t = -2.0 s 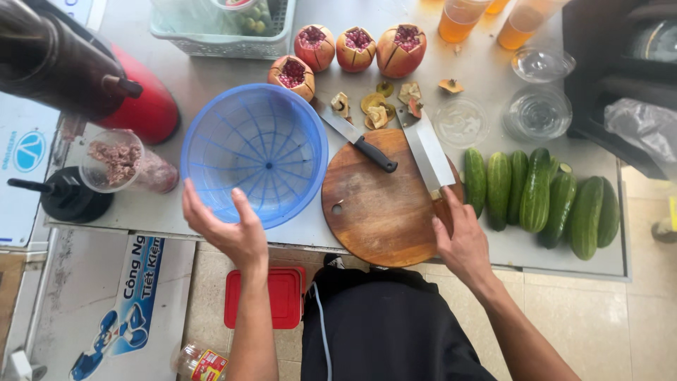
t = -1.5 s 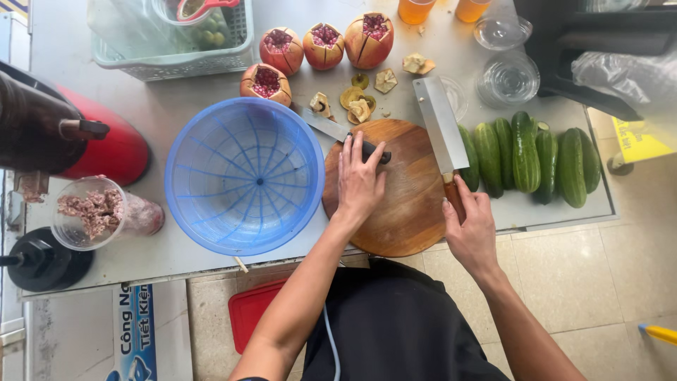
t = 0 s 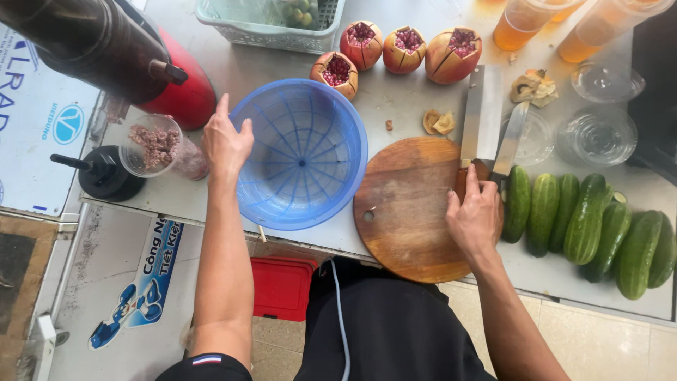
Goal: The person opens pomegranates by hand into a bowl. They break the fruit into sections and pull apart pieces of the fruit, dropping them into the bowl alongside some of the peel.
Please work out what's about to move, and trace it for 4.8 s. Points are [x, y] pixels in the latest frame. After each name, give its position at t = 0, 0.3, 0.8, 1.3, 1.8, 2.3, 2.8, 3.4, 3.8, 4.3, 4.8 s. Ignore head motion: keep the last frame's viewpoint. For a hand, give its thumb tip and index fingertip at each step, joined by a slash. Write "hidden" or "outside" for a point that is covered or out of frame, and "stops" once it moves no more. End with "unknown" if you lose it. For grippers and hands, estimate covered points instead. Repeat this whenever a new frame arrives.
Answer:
blue plastic colander bowl: [296, 155] [301, 160] [317, 168] [353, 154] [264, 129] stops
wooden-handled cleaver: [478, 132] [463, 117] stops
black-handled knife: [505, 161] [484, 144] stops
scored pomegranate: [334, 74] [334, 74] [334, 74] [304, 48] [308, 111] [296, 131] [300, 142] [301, 135] [294, 136] [263, 122] [277, 120]
left hand: [248, 120]/[222, 96] [251, 99]/[238, 105] [306, 75]/[292, 78] [324, 69]/[291, 17] [326, 137]/[293, 76] [272, 95]/[289, 108] [271, 98]/[296, 118] [281, 97]/[296, 121] [265, 95]/[291, 113] [205, 102]/[247, 101] [238, 95]/[264, 99]
right hand: [450, 194]/[473, 167] [380, 179]/[383, 158] [396, 179]/[401, 156] [426, 187]/[434, 168] [364, 116]/[372, 101] [282, 119]/[299, 102] [283, 125]/[294, 111] [286, 122]/[295, 108] [294, 110]/[294, 102] [324, 96]/[329, 86] [289, 107]/[304, 90]

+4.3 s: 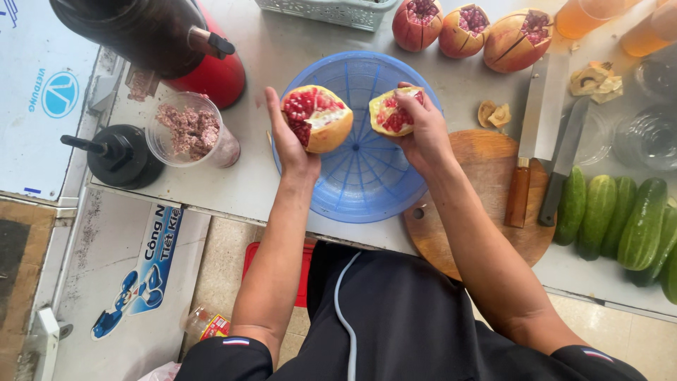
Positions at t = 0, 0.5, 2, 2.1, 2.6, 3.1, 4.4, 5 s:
scored pomegranate: [317, 119] [338, 119] [340, 124] [343, 127] [355, 122] [346, 129] [366, 118] [370, 119]
left hand: [265, 92]/[308, 94] [309, 90]/[326, 93] [320, 83]/[335, 110] [327, 81]/[343, 112] [331, 84]/[354, 109] [318, 93]/[344, 113] [356, 94]/[355, 101] [335, 104]/[347, 122]
right hand: [396, 98]/[394, 85] [365, 109]/[374, 89] [358, 88]/[360, 75] [351, 98]/[352, 92] [353, 106]/[353, 99] [376, 95]/[359, 105] [377, 100]/[372, 92] [420, 85]/[382, 94]

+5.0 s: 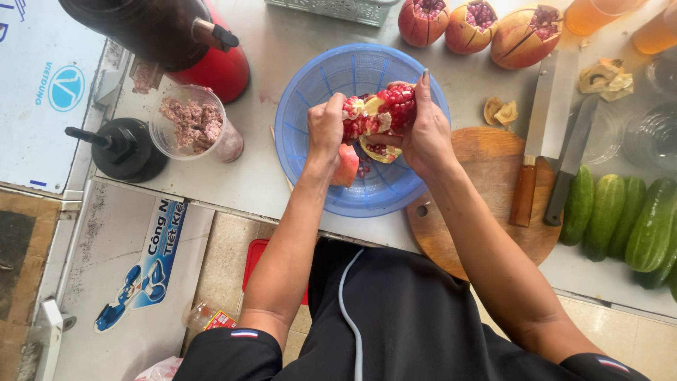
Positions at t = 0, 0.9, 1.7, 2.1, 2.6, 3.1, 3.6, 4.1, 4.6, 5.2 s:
scored pomegranate: [376, 112] [374, 115] [372, 120] [371, 116] [369, 123] [371, 124] [380, 137] [376, 114] [371, 108] [359, 155]
scored pomegranate: [422, 20] [422, 20] [422, 20] [422, 20] [422, 20] [422, 20] [422, 20] [422, 20] [419, 11] [398, 68]
left hand: [340, 97]/[352, 115] [365, 91]/[371, 103] [364, 106]/[366, 94] [378, 129]/[348, 71] [350, 76]/[358, 101] [373, 87]/[366, 114] [379, 125]/[369, 137] [372, 100]/[361, 101] [364, 64]/[358, 88] [389, 55]/[385, 49]
right hand: [428, 77]/[389, 87] [395, 99]/[382, 92] [400, 105]/[387, 92] [405, 101]/[391, 90] [394, 109]/[379, 99] [381, 107]/[371, 108] [382, 127]/[383, 140] [374, 124]/[372, 105] [403, 41]/outside [374, 94]/[411, 28]

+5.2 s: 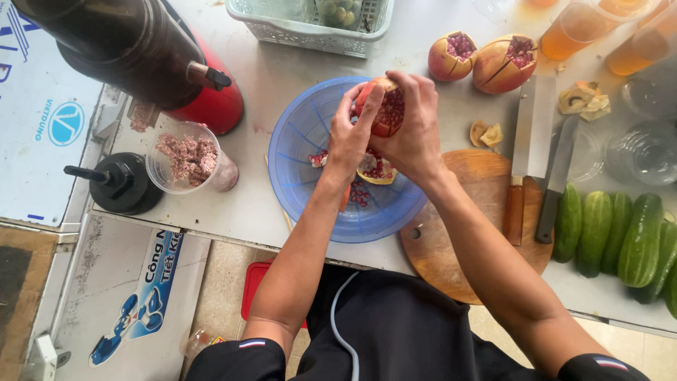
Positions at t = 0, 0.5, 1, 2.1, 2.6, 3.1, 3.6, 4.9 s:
scored pomegranate: [382, 107] [361, 145] [364, 145] [354, 146] [333, 151] [330, 150] [333, 152] [307, 152]
left hand: [373, 95]/[370, 86] [344, 121]/[356, 125] [343, 111]/[357, 137] [352, 118]/[353, 124] [302, 108]/[338, 121] [289, 111]/[333, 125] [310, 104]/[334, 127] [256, 133]/[290, 121]
right hand: [361, 131]/[392, 71] [349, 131]/[355, 117] [349, 133]/[358, 119] [362, 129]/[357, 115] [402, 119]/[388, 116] [384, 142]/[381, 121] [368, 164]/[366, 144] [383, 122]/[383, 102]

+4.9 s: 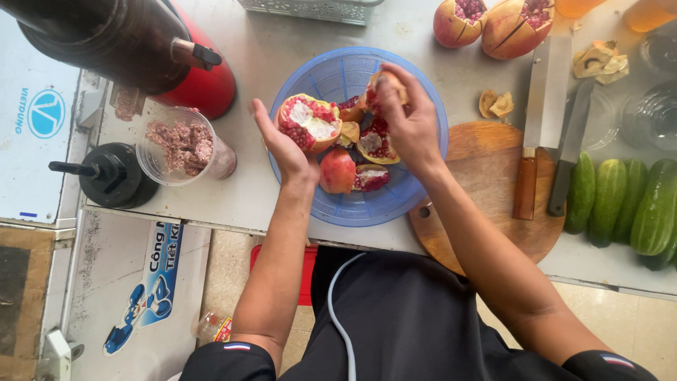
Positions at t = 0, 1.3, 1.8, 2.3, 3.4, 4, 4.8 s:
scored pomegranate: [310, 123] [352, 109] [324, 109] [329, 114] [359, 112] [358, 116] [356, 108]
left hand: [256, 107]/[290, 94] [341, 74]/[359, 98] [284, 76]/[321, 79] [278, 77]/[326, 78] [358, 84]/[365, 101] [359, 97]/[369, 99] [322, 85]/[351, 88]
right hand: [388, 88]/[386, 67] [361, 93]/[357, 76] [417, 74]/[395, 62] [357, 94]/[356, 77] [368, 92]/[357, 89] [366, 87]/[352, 95] [409, 70]/[387, 69]

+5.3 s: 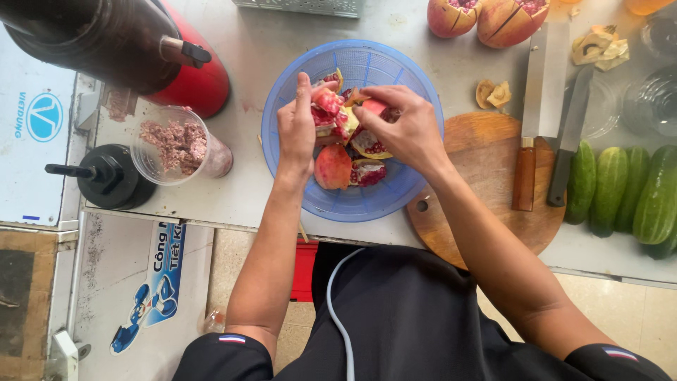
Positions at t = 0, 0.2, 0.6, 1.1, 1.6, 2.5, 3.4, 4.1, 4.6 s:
scored pomegranate: [333, 110] [341, 114] [350, 106] [330, 105] [324, 106] [352, 114] [355, 115] [360, 115] [352, 114]
left hand: [302, 79]/[334, 84] [320, 81]/[329, 65] [347, 80]/[347, 104] [298, 88]/[332, 96] [299, 92]/[315, 96] [337, 87]/[350, 96] [361, 117]/[352, 111] [344, 125]/[357, 100] [354, 119]/[337, 88]
right hand: [361, 107]/[365, 87] [357, 97]/[356, 78] [361, 90]/[351, 80] [402, 61]/[388, 56] [366, 95]/[364, 76] [366, 87]/[358, 100] [367, 122]/[355, 101] [388, 114]/[378, 95] [361, 131]/[358, 88]

